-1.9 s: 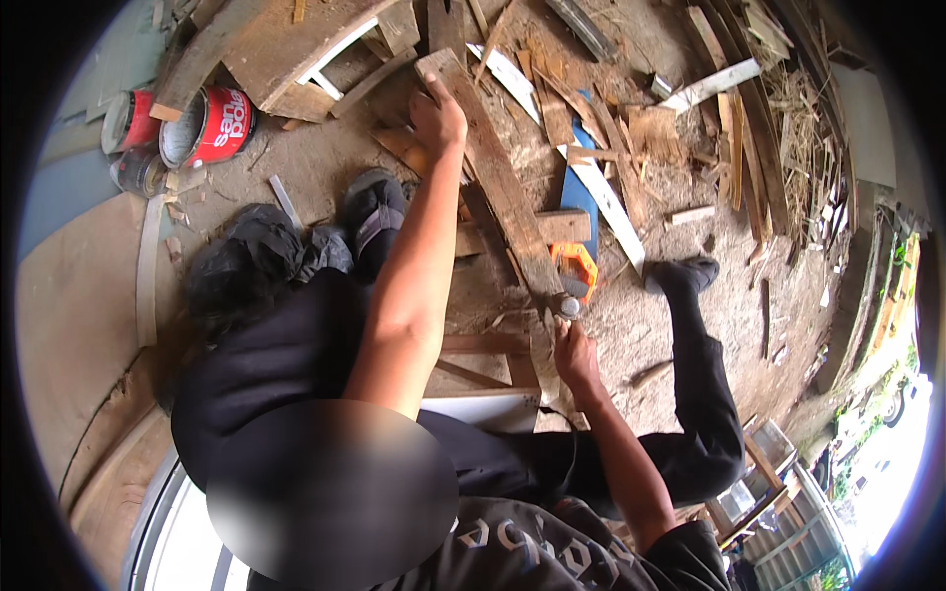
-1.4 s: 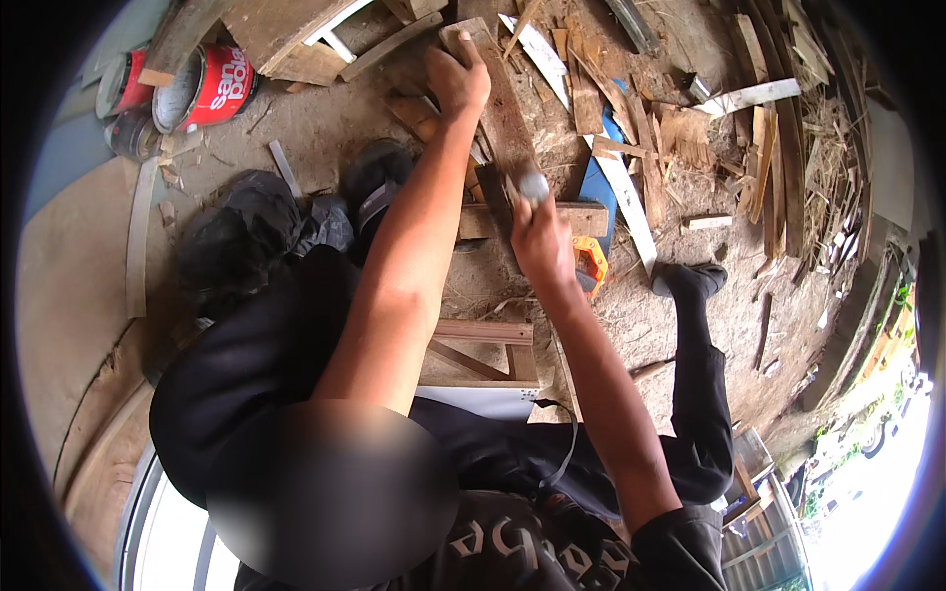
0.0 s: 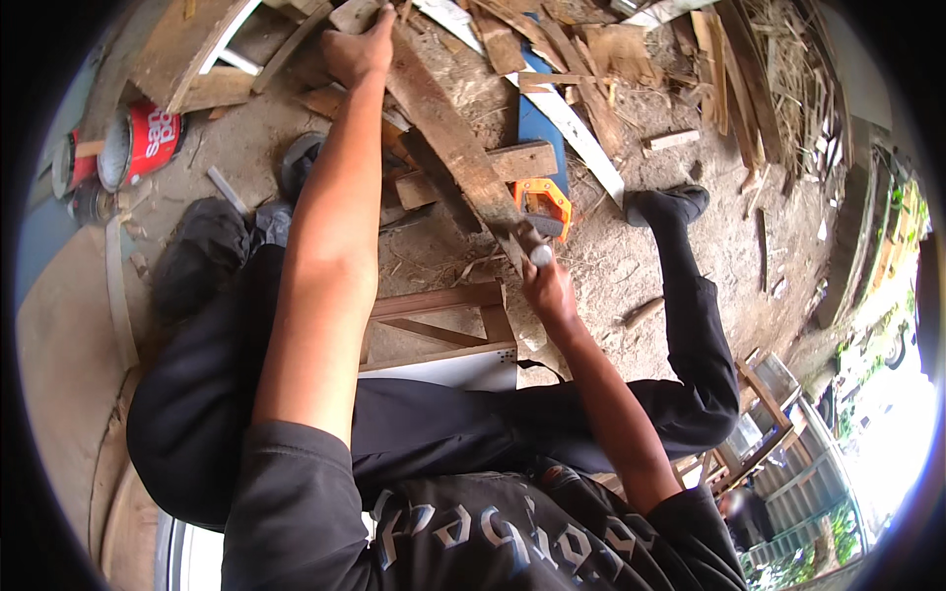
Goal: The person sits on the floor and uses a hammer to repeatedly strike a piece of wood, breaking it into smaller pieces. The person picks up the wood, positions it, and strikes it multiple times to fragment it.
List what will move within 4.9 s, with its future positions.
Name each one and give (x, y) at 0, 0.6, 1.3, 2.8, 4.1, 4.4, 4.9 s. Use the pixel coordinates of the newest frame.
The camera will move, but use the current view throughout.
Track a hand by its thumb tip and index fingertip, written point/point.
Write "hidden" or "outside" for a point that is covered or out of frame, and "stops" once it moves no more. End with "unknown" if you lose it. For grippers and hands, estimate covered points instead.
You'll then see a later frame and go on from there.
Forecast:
claw hammer with wooden handle: (532, 260) (529, 262) (551, 286) (553, 279) (560, 272) (534, 229) (538, 202)
left hand: (389, 12)/(345, 37) (393, 12)/(349, 36) (391, 15)/(357, 37) (395, 9)/(356, 30) (392, 4)/(366, 18) (396, 7)/(369, 22) (396, 5)/(364, 15)
right hand: (526, 261)/(539, 258) (519, 260)/(534, 255) (550, 288)/(556, 287) (543, 274)/(555, 279) (551, 270)/(558, 282) (535, 241)/(543, 254) (531, 218)/(539, 237)

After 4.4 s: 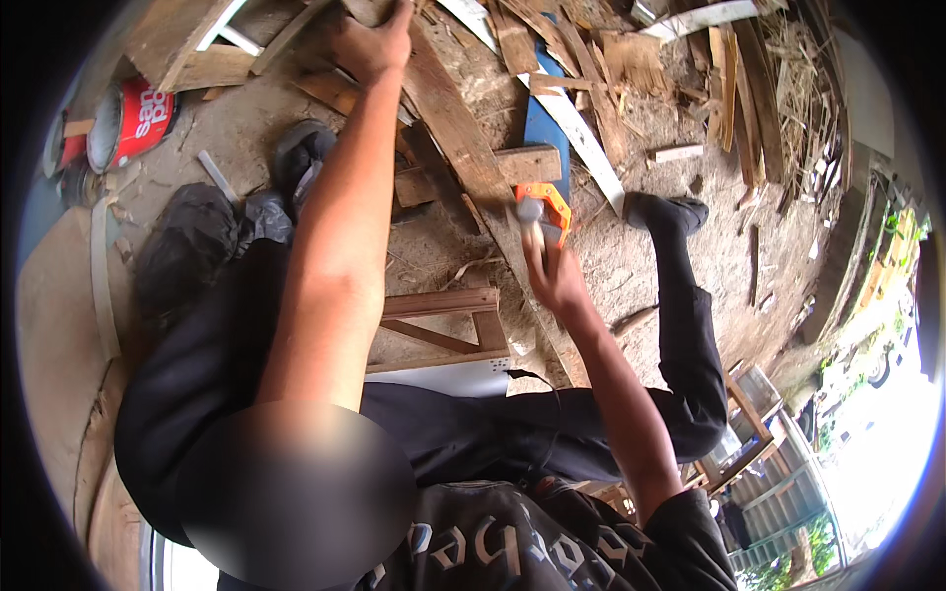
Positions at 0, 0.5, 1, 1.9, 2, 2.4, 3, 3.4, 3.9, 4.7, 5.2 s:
claw hammer with wooden handle: (532, 235) (539, 208) (552, 188) (567, 260) (559, 192) (547, 289) (564, 266) (577, 303) (572, 285) (535, 206) (570, 303)
right hand: (534, 248)/(540, 261) (532, 224)/(537, 244) (538, 207)/(537, 215) (561, 258)/(556, 281) (555, 199)/(551, 231) (543, 285)/(546, 297) (557, 261)/(558, 281) (570, 293)/(572, 312) (562, 283)/(568, 298) (525, 214)/(529, 232) (567, 299)/(568, 327)

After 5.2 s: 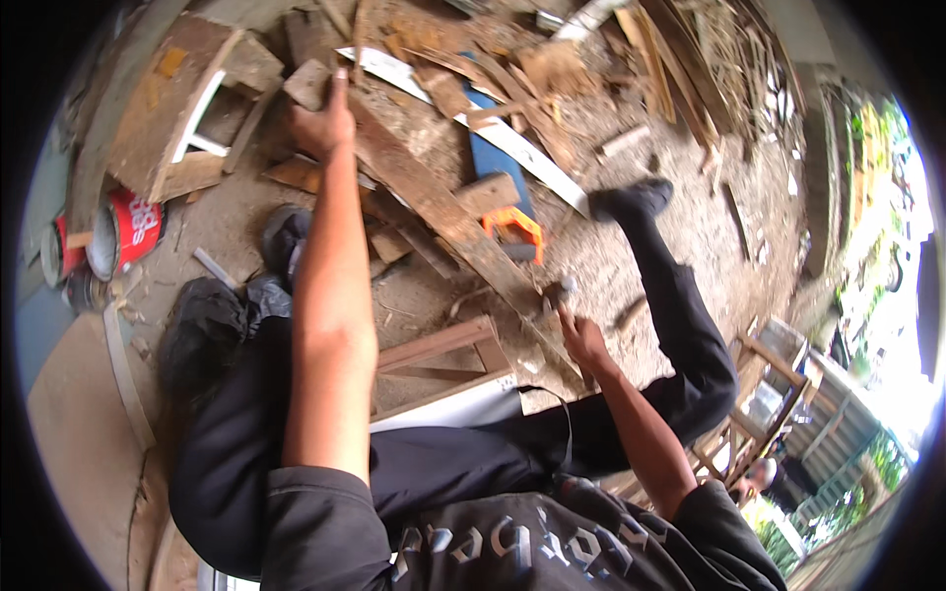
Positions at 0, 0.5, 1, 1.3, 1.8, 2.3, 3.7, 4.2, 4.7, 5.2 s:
claw hammer with wooden handle: (565, 312) (588, 319) (590, 312) (599, 309) (602, 313) (608, 309) (582, 331) (603, 315) (571, 300) (572, 327)
long weathered wooden plank: (458, 229) (464, 238) (455, 240) (435, 231) (461, 211) (439, 207) (428, 219) (425, 231) (418, 221) (401, 183)
left hand: (349, 69)/(318, 88) (422, 153)/(335, 162) (441, 195)/(385, 194) (414, 191)/(362, 168) (396, 148)/(424, 119) (348, 137)/(393, 104) (334, 195)/(409, 156) (349, 167)/(400, 170) (342, 172)/(403, 167) (168, 6)/outside
right hand: (560, 310)/(569, 335) (592, 296)/(588, 311) (592, 288)/(589, 298) (602, 286)/(595, 297) (601, 297)/(592, 308) (605, 308)/(587, 320) (566, 335)/(562, 331) (590, 313)/(579, 326) (557, 308)/(562, 305) (558, 338)/(569, 326)

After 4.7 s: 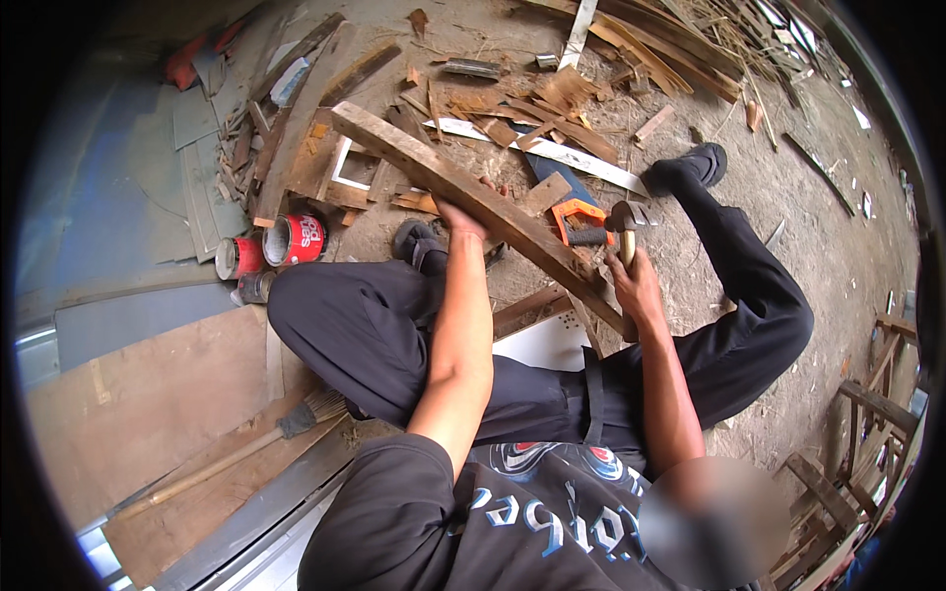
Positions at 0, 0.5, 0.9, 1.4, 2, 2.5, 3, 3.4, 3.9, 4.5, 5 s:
claw hammer with wooden handle: (627, 248) (610, 250) (581, 260) (574, 205) (605, 190) (591, 189) (561, 167) (523, 130) (600, 181) (729, 214) (758, 211)
long weathered wooden plank: (491, 208) (481, 192) (431, 156) (436, 139) (475, 101) (352, 91) (296, 86) (297, 81) (312, 53) outside outside
left hand: (433, 181)/(469, 173) (315, 98)/(348, 84) (179, 46)/(214, 33) (181, 31)/(191, 35) outside (201, 31)/(204, 35) (137, 51)/(117, 80) unknown
right hand: (613, 255)/(625, 258) (594, 256)/(610, 252) (549, 277)/(578, 262) (554, 236)/(585, 213) (587, 226)/(599, 197) (571, 214)/(594, 192) (504, 189)/(550, 170) (504, 148)/(523, 145) (574, 184)/(576, 199) (692, 221)/(691, 243) (723, 212)/(724, 244)

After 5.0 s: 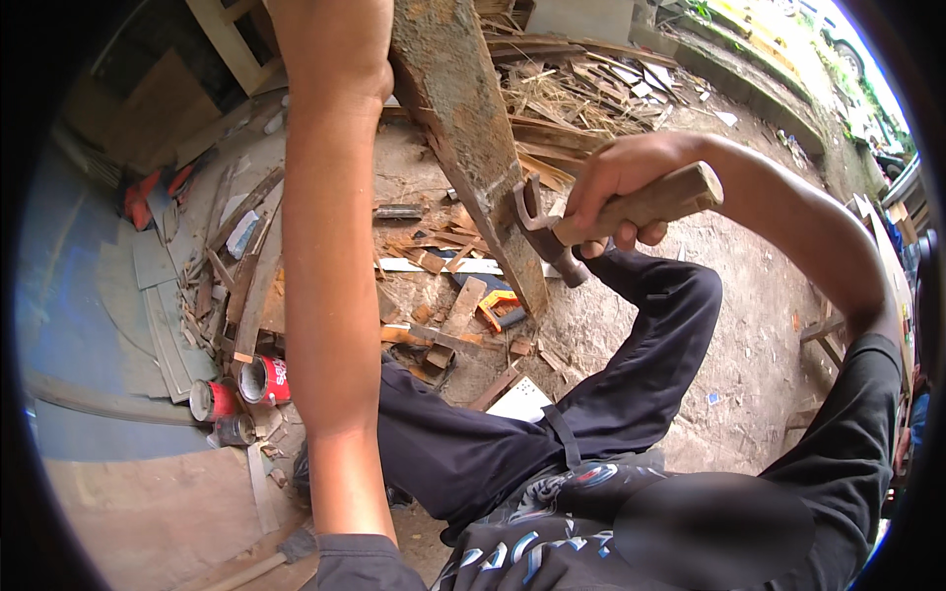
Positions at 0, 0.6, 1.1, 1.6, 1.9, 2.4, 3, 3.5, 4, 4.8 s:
claw hammer with wooden handle: (603, 219) (578, 226) (578, 245) (552, 200) (544, 194) (574, 188) (564, 165) (570, 161) (546, 241) (522, 142)
long weathered wooden plank: (470, 133) (454, 135) (451, 134) (442, 126) (447, 127) (462, 129) (450, 121) (451, 123) (406, 141) (421, 133)
left hand: outside outside outside outside outside outside outside outside outside/(298, 0) outside
right hand: (584, 228)/(594, 246) (581, 252)/(570, 240) (565, 235)/(551, 239) (610, 215)/(540, 203) (517, 212)/(526, 191) (567, 172)/(550, 187) (564, 161)/(547, 173) (553, 135)/(544, 168) (531, 219)/(528, 237) (473, 135)/(497, 162)

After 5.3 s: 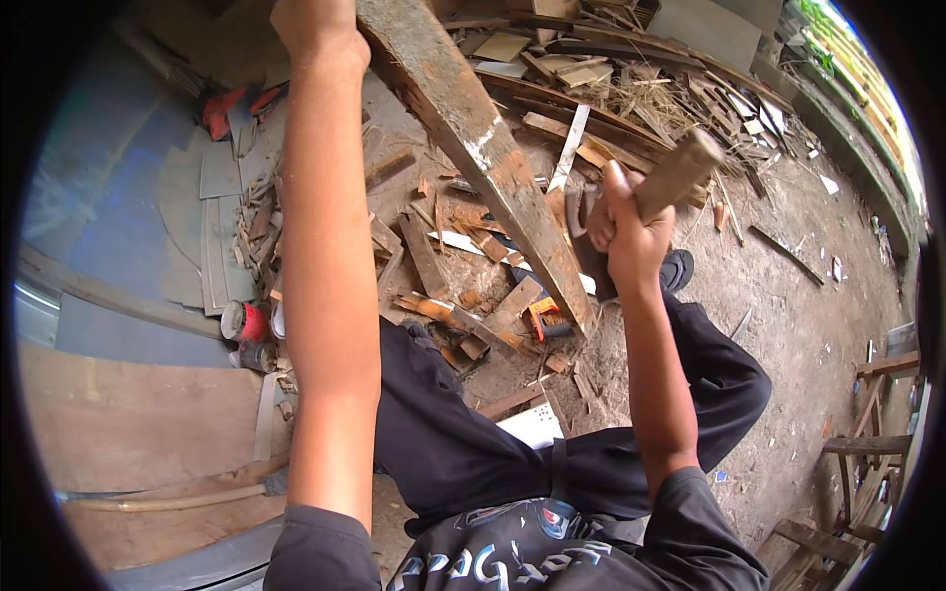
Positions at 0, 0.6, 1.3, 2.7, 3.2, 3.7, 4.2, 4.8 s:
claw hammer with wooden handle: (633, 210) (603, 323) (578, 307) hidden outside (567, 289) (614, 334) (623, 341)
long weathered wooden plank: (473, 133) (413, 138) (318, 252) (629, 103) (465, 108) (384, 212) (450, 245) (480, 266)
left hand: outside (320, 26)/(297, 35) (176, 265)/(174, 206) (494, 183)/(534, 198) (404, 75)/(439, 69) (311, 206)/(340, 182) (414, 231)/(429, 242) (470, 268)/(483, 275)
right hand: (609, 169)/(613, 214) (580, 297)/(583, 320) (575, 275)/(567, 294) unknown

